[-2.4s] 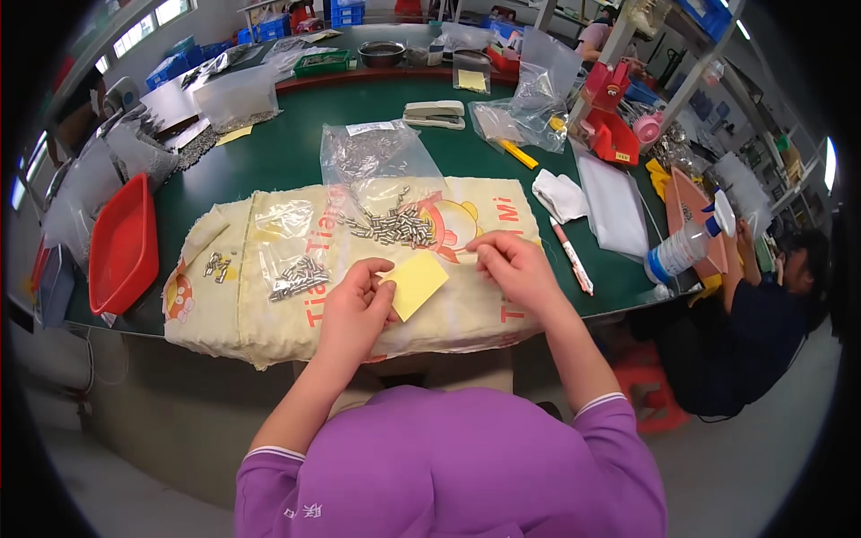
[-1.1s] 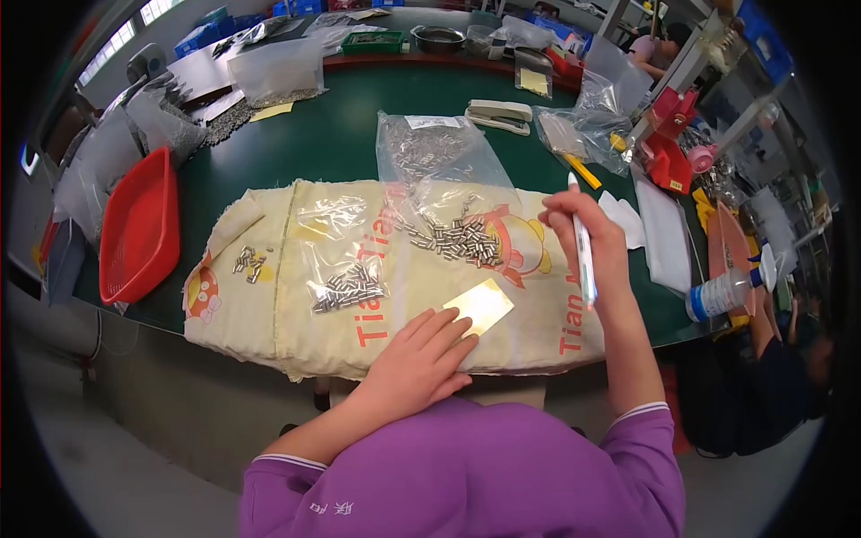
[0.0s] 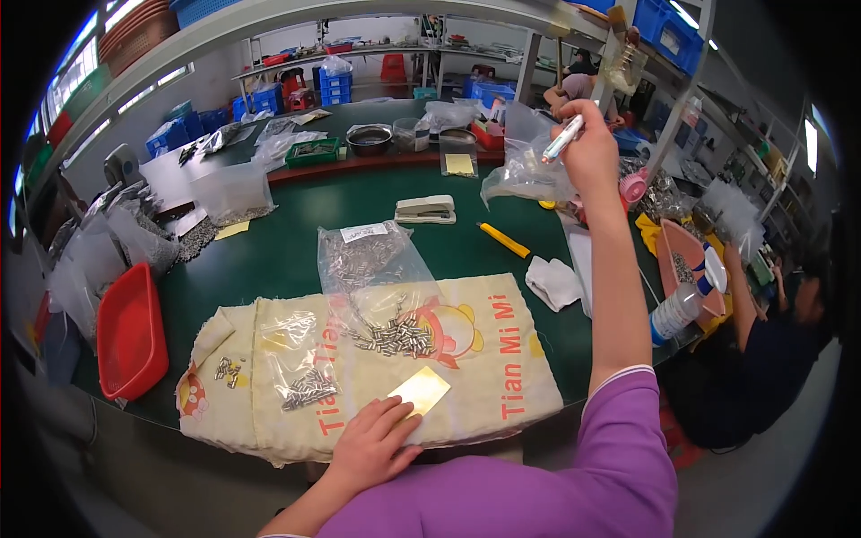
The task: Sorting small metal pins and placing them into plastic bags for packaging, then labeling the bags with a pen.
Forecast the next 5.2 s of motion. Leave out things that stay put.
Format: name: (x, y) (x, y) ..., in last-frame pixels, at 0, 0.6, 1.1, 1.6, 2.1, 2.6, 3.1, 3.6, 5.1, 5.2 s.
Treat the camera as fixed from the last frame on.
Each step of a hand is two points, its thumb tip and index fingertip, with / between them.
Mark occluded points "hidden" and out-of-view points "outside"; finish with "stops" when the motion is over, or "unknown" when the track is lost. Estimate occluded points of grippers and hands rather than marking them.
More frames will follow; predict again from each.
yellow sticky note: (420, 393) (420, 389) (445, 396) (460, 394) (476, 401) (475, 403) (468, 405) (475, 402) (494, 390) (494, 390)
white pen: (566, 136) (470, 232) (516, 358) (516, 391) (532, 395) (513, 402) (478, 389) (481, 391) (516, 361) (519, 357)
clear plastic bag with brown card: (527, 175) (468, 308) (475, 296) (480, 299) (480, 299) (480, 299) (472, 300) stops
left hand: (418, 448)/(418, 418) (415, 446)/(416, 415) (429, 454)/(437, 421) (466, 452)/(485, 414) (457, 446)/(483, 419) (455, 448)/(479, 423) (456, 448)/(478, 427) (463, 451)/(477, 425) (447, 359)/(442, 343) (438, 342)/(427, 320)
right hand: (555, 132)/(565, 115) (451, 233)/(462, 213) (513, 352)/(512, 340) (476, 386)/(467, 379) (481, 388)/(483, 383) (492, 377)/(489, 354) (478, 368)/(459, 346) (480, 370)/(461, 349) (499, 345)/(512, 310) (507, 340)/(519, 306)

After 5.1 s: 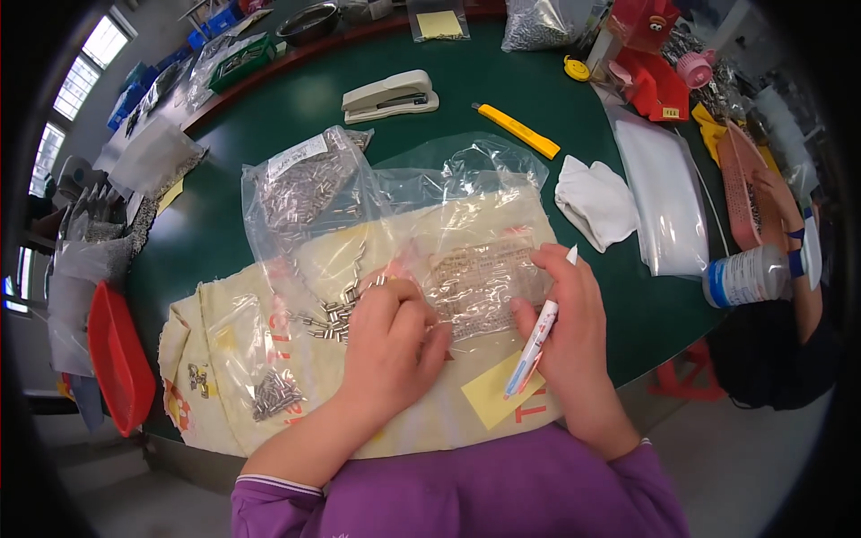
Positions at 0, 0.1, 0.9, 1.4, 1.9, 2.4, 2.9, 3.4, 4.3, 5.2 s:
yellow sticky note: (500, 390) (500, 390) (500, 390) (500, 390) (500, 390) (500, 390) (500, 390) (500, 390) (504, 377) (514, 377)
white pen: (540, 331) (545, 323) (594, 228) (612, 181) (525, 250) (498, 289) (498, 306) (486, 308) (536, 390) (550, 390)
clear plastic bag with brown card: (471, 249) (471, 251) (421, 195) (517, 115) (504, 134) (505, 141) stops
left hand: (440, 332)/(428, 316) (425, 308)/(403, 285) (336, 261)/(314, 217) (261, 186)/(234, 180) (311, 221)/(334, 184) (311, 236)/(333, 201) (349, 285)/(348, 229) (360, 317)/(347, 257) (474, 438)/(499, 399) (494, 439)/(517, 400)
right hand: (516, 307)/(535, 258) (527, 297)/(547, 250) (521, 196)/(525, 159) (583, 147)/(598, 136) (499, 201)/(509, 164) (463, 256)/(462, 222) (466, 273)/(460, 237) (450, 275)/(455, 251) (516, 368)/(514, 342) (530, 356)/(529, 334)

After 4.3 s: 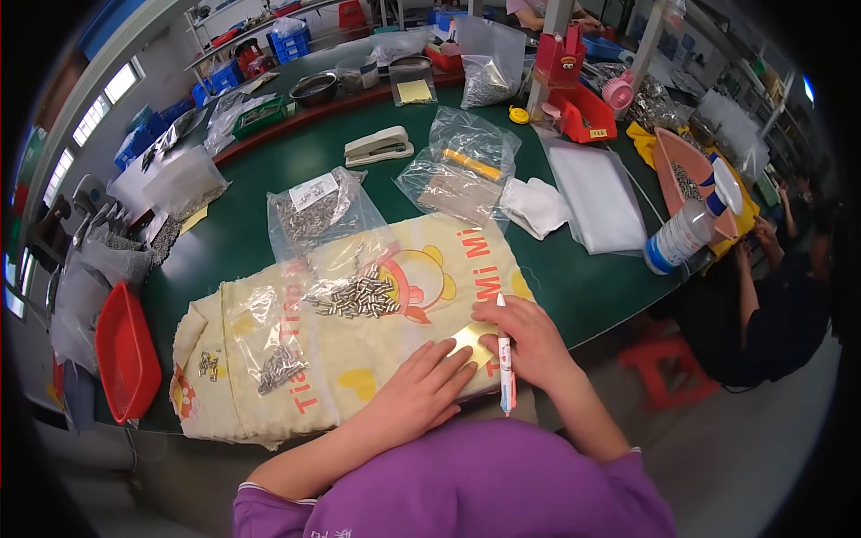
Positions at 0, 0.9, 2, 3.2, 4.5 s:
yellow sticky note: (474, 343) (482, 343) (454, 332) (486, 321) (466, 329)
white pen: (504, 358) (514, 349) (522, 302) (538, 318) (520, 298)
left hand: (457, 410)/(472, 366) (475, 410)/(489, 367) (459, 395)/(476, 357) (464, 391)/(466, 363) (473, 413)/(488, 358)
right hand: (485, 342)/(478, 315) (494, 327)/(488, 304) (459, 326)/(470, 318) (530, 293)/(528, 286) (459, 314)/(479, 315)

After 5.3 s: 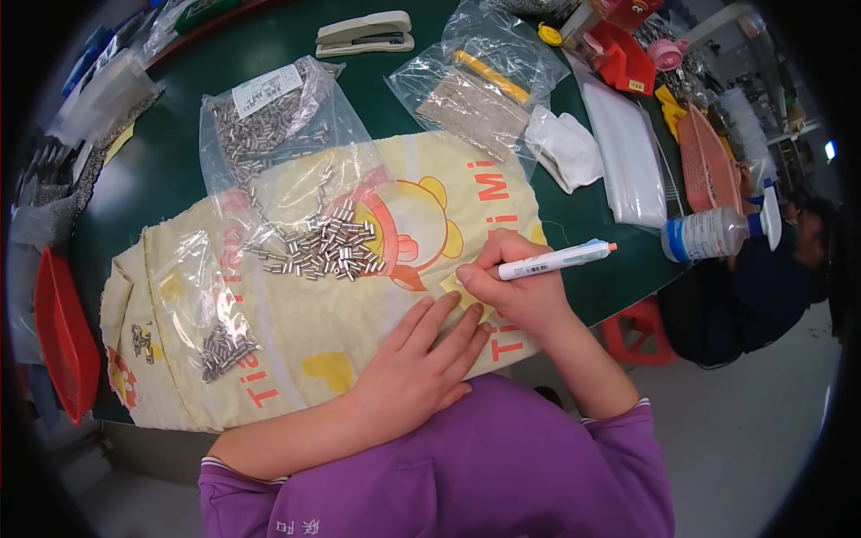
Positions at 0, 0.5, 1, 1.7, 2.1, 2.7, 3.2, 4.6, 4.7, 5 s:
yellow sticky note: (461, 293) hidden hidden hidden (470, 290) (470, 289) (469, 287) (474, 285) stops
white pen: (543, 264) (541, 265) (539, 264) (541, 259) (549, 260) (551, 260) (548, 248) (554, 249) (558, 247) (567, 246)
right hand: (457, 274)/(486, 279) (456, 276)/(479, 279) (458, 275)/(483, 279) (461, 270)/(489, 276) (472, 268)/(499, 278) (473, 264)/(501, 274) (470, 256)/(499, 268) (478, 250)/(504, 262) (478, 250)/(505, 262) (487, 246)/(513, 261)

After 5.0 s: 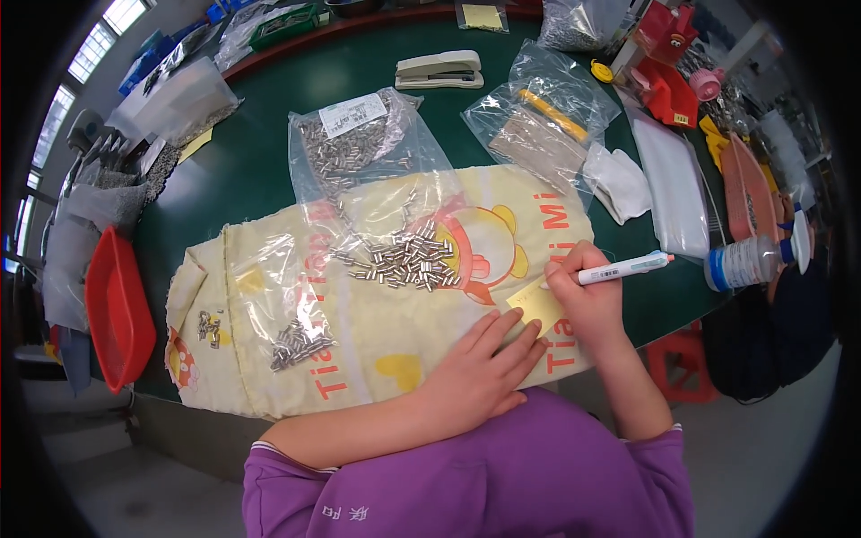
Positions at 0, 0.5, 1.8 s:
white pen: (615, 270) (600, 266) (598, 263)

